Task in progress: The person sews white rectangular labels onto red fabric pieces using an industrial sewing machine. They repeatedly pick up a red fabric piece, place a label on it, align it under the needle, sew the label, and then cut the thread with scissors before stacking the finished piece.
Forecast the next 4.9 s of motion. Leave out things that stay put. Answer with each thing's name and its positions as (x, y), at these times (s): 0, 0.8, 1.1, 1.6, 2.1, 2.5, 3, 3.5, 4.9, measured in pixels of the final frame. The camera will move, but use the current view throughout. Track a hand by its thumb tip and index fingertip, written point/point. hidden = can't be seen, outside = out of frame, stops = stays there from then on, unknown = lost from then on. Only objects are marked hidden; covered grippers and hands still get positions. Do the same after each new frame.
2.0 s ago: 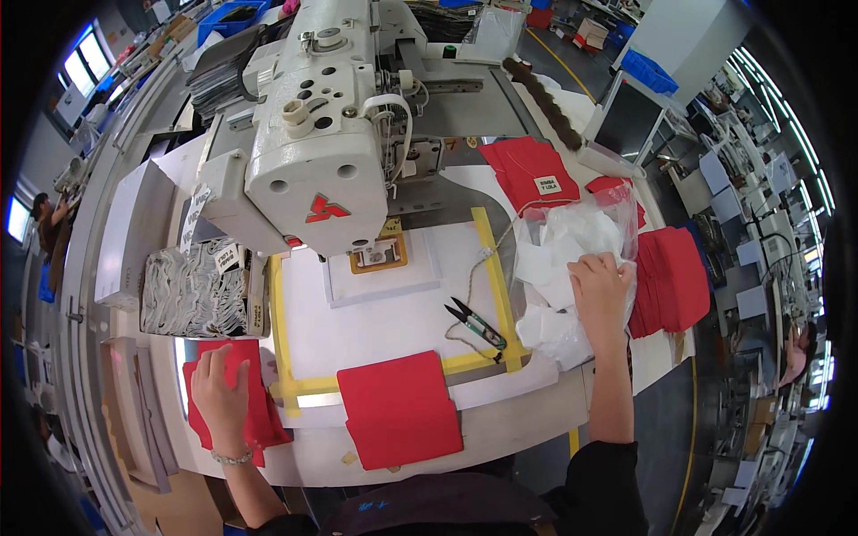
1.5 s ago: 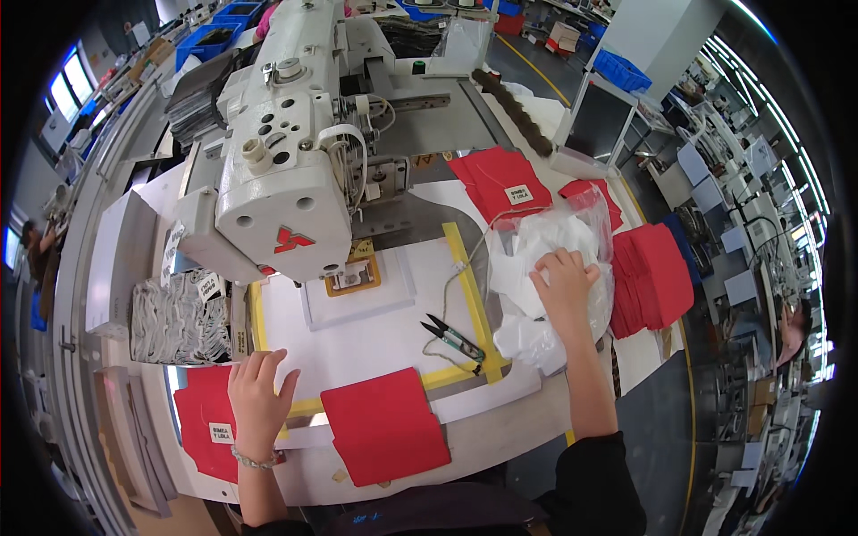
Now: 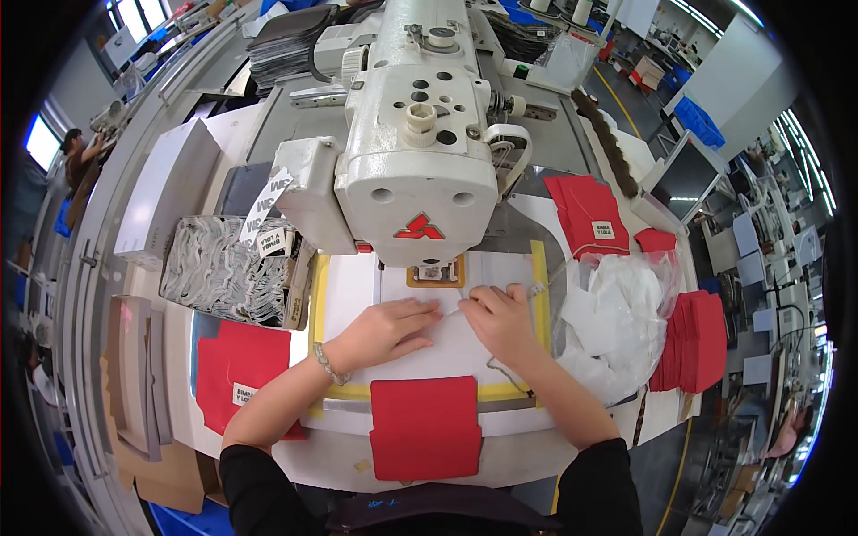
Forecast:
thread snips: (508, 351) (508, 351) (508, 351) (508, 351) (508, 351) (523, 340) (539, 340) hidden hidden
thin white backing sheet: (449, 308) (439, 285) (439, 278) (438, 274) (436, 271) (436, 271) (436, 271) (436, 271) hidden
red fabric piece: (425, 426) (425, 426) (425, 426) (425, 426) (425, 426) (431, 432) (430, 431) (505, 329) (430, 280)
left hand: (426, 342)/(439, 316) (428, 353)/(426, 308) (453, 336)/(447, 285) (464, 326)/(451, 281) (443, 363)/(454, 351) (445, 398)/(446, 394) (433, 409)/(441, 401) (493, 385)/(507, 333) (386, 305)/(396, 284)
right hand: (470, 310)/(466, 308) (459, 315)/(455, 292) (460, 313)/(457, 294) (461, 316)/(456, 294) (500, 373)/(502, 352) (516, 382)/(512, 372) (487, 429)/(483, 416) (520, 348)/(531, 304) (477, 309)/(467, 294)

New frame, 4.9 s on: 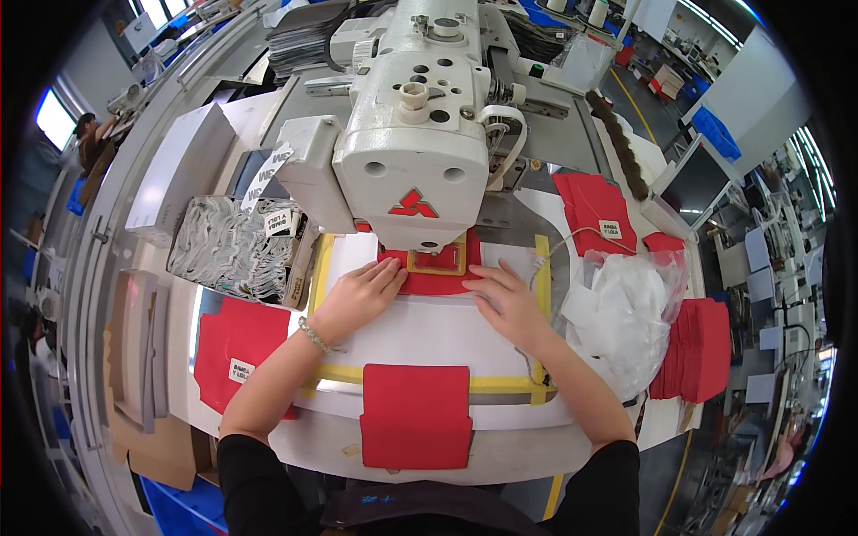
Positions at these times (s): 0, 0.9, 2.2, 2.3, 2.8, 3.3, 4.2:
left hand: (388, 292)/(398, 271) (394, 308)/(390, 282) (389, 304)/(382, 286) (389, 306)/(385, 288) (388, 308)/(384, 292) stops
right hand: (478, 301)/(468, 285) (482, 306)/(477, 293) (487, 308)/(484, 299) (488, 307)/(484, 298) (492, 310)/(485, 300) stops

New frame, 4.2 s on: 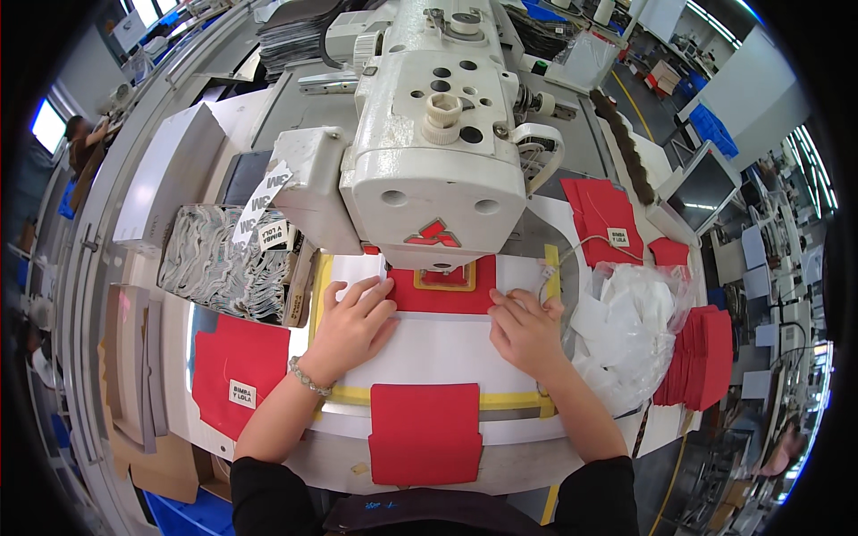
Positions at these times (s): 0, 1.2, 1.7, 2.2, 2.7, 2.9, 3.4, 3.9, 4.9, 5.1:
white brand label: (273, 233) (260, 241) (213, 271) (407, 330) (432, 319) (437, 277) (441, 276) (439, 277) (439, 271) (438, 267)
left hand: (391, 322)/(388, 311) (274, 243)/(272, 215) (223, 245)/(224, 238) (390, 330)/(385, 335) (412, 330)/(423, 324) (419, 309)/(429, 299) (427, 308)/(434, 287) (427, 318)/(438, 285) (421, 326)/(407, 272) (422, 322)/(409, 269)
right hand: (499, 321)/(498, 316) (498, 318)/(498, 316) (502, 321)/(500, 310) (427, 358)/(431, 327) (440, 327)/(443, 319) (452, 298)/(448, 289) (458, 292)/(452, 281) (456, 293)/(449, 280) (454, 309)/(442, 279) (458, 303)/(442, 276)

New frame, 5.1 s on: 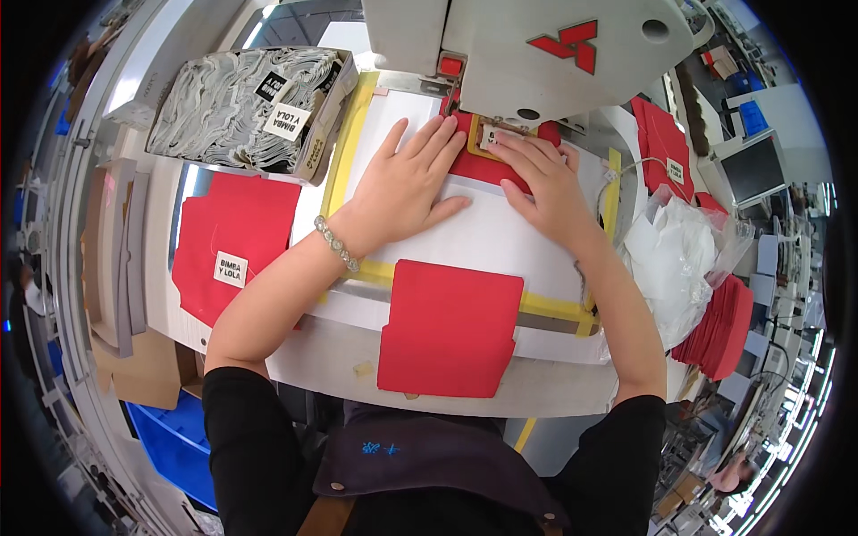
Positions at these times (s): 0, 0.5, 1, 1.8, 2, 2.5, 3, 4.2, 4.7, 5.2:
red fabric piece: (493, 151) (496, 155) (496, 154) (503, 155) (506, 142) (504, 139) (486, 139) (478, 148) (474, 150) (482, 151)
white brand label: (493, 138) (500, 141) (500, 141) (492, 142) (491, 133) (489, 132) (478, 139) (472, 144) (469, 146) (479, 150)
right hand: (507, 185)/(495, 150) (515, 182)/(499, 151) (518, 185)/(498, 150) (515, 187)/(492, 149) (516, 173)/(491, 139) (506, 171)/(495, 136) (489, 192)/(488, 151) (491, 187)/(490, 169) (489, 189)/(489, 170) (494, 186)/(497, 169)

